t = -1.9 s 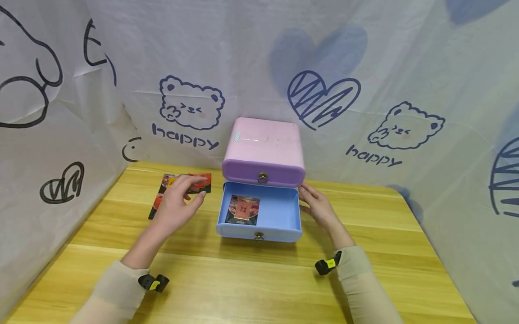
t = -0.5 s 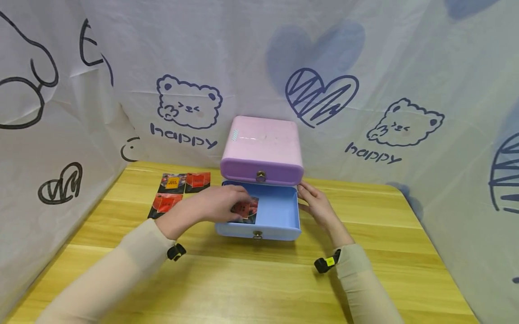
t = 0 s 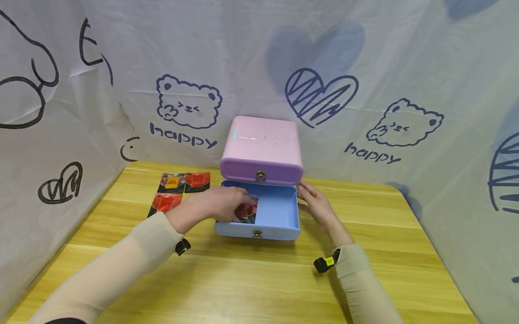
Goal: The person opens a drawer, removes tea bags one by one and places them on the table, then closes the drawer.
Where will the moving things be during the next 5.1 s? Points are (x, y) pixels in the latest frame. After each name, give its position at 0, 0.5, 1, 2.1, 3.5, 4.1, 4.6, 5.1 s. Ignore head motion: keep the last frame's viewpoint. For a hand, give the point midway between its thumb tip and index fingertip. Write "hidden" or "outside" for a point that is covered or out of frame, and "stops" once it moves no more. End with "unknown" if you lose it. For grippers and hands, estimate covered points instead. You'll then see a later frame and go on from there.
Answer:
pink and black tea bag: (247, 211) (247, 211) (247, 210) (249, 202) (235, 197) (210, 187) (198, 188) (199, 194)
left hand: (246, 211) (245, 212) (246, 211) (246, 204) (231, 199) (208, 187) (200, 189) (199, 195)

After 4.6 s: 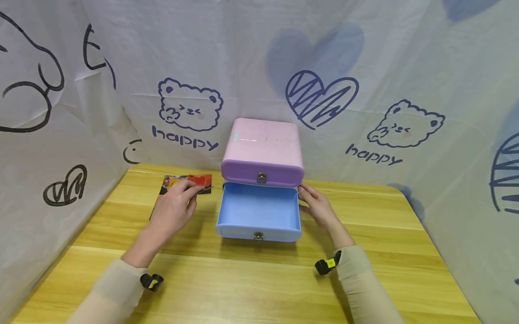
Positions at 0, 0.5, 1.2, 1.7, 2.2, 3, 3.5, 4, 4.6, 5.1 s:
pink and black tea bag: (200, 190) (200, 196) (201, 202) (202, 206) (200, 209) (198, 208) (199, 207) (193, 207) stops
left hand: (201, 190) (201, 196) (204, 202) (203, 207) (203, 208) (207, 210) (206, 208) (207, 206) (212, 195) (227, 207)

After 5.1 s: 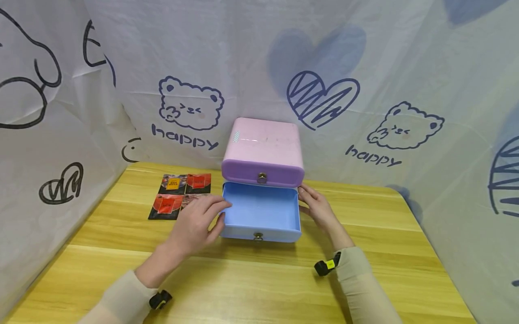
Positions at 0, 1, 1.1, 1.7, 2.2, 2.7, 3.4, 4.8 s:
blue drawer: (259, 214) (259, 214) (259, 214) (259, 214) (259, 215) (257, 212) (257, 207) (259, 196)
left hand: (228, 207) (257, 243) (257, 245) (260, 243) (258, 242) (255, 235) (257, 222) (259, 200)

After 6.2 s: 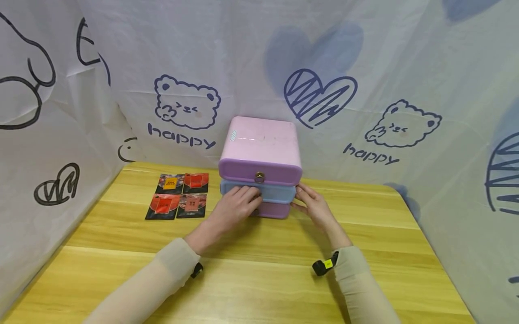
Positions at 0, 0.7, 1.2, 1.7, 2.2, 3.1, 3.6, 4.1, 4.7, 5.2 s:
purple drawer: (259, 210) (259, 210) (259, 210) (259, 210) (256, 209) (256, 210) (256, 212) (254, 216) (254, 220) (255, 224)
left hand: (255, 197) (255, 210) (256, 215) (258, 213) (260, 211) (258, 213) (256, 215) (255, 223) (254, 232) (254, 238)

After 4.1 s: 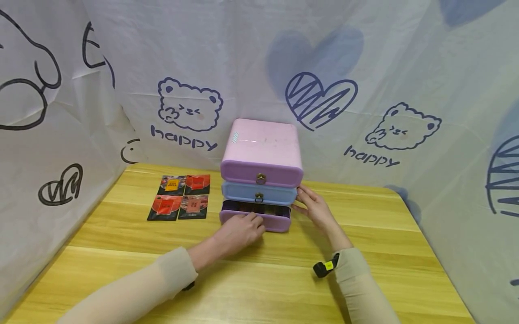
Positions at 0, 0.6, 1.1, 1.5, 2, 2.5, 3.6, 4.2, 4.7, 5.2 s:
purple drawer: (255, 217) (255, 221) (256, 225) (256, 229) (255, 234) stops
left hand: (256, 224) (255, 233) (256, 239) (255, 247) (254, 259) (256, 263) (260, 242) (246, 214) (248, 218) (246, 229)

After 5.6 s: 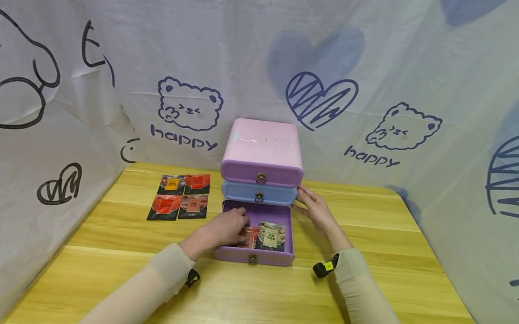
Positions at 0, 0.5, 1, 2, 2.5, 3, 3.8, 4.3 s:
red and black tea bag: (248, 238) (248, 238) (245, 235) (238, 221) (222, 216) (200, 217) (165, 230) (155, 234)
left hand: (245, 233) (246, 230) (245, 224) (238, 208) (222, 202) (201, 203) (172, 213) (162, 219)

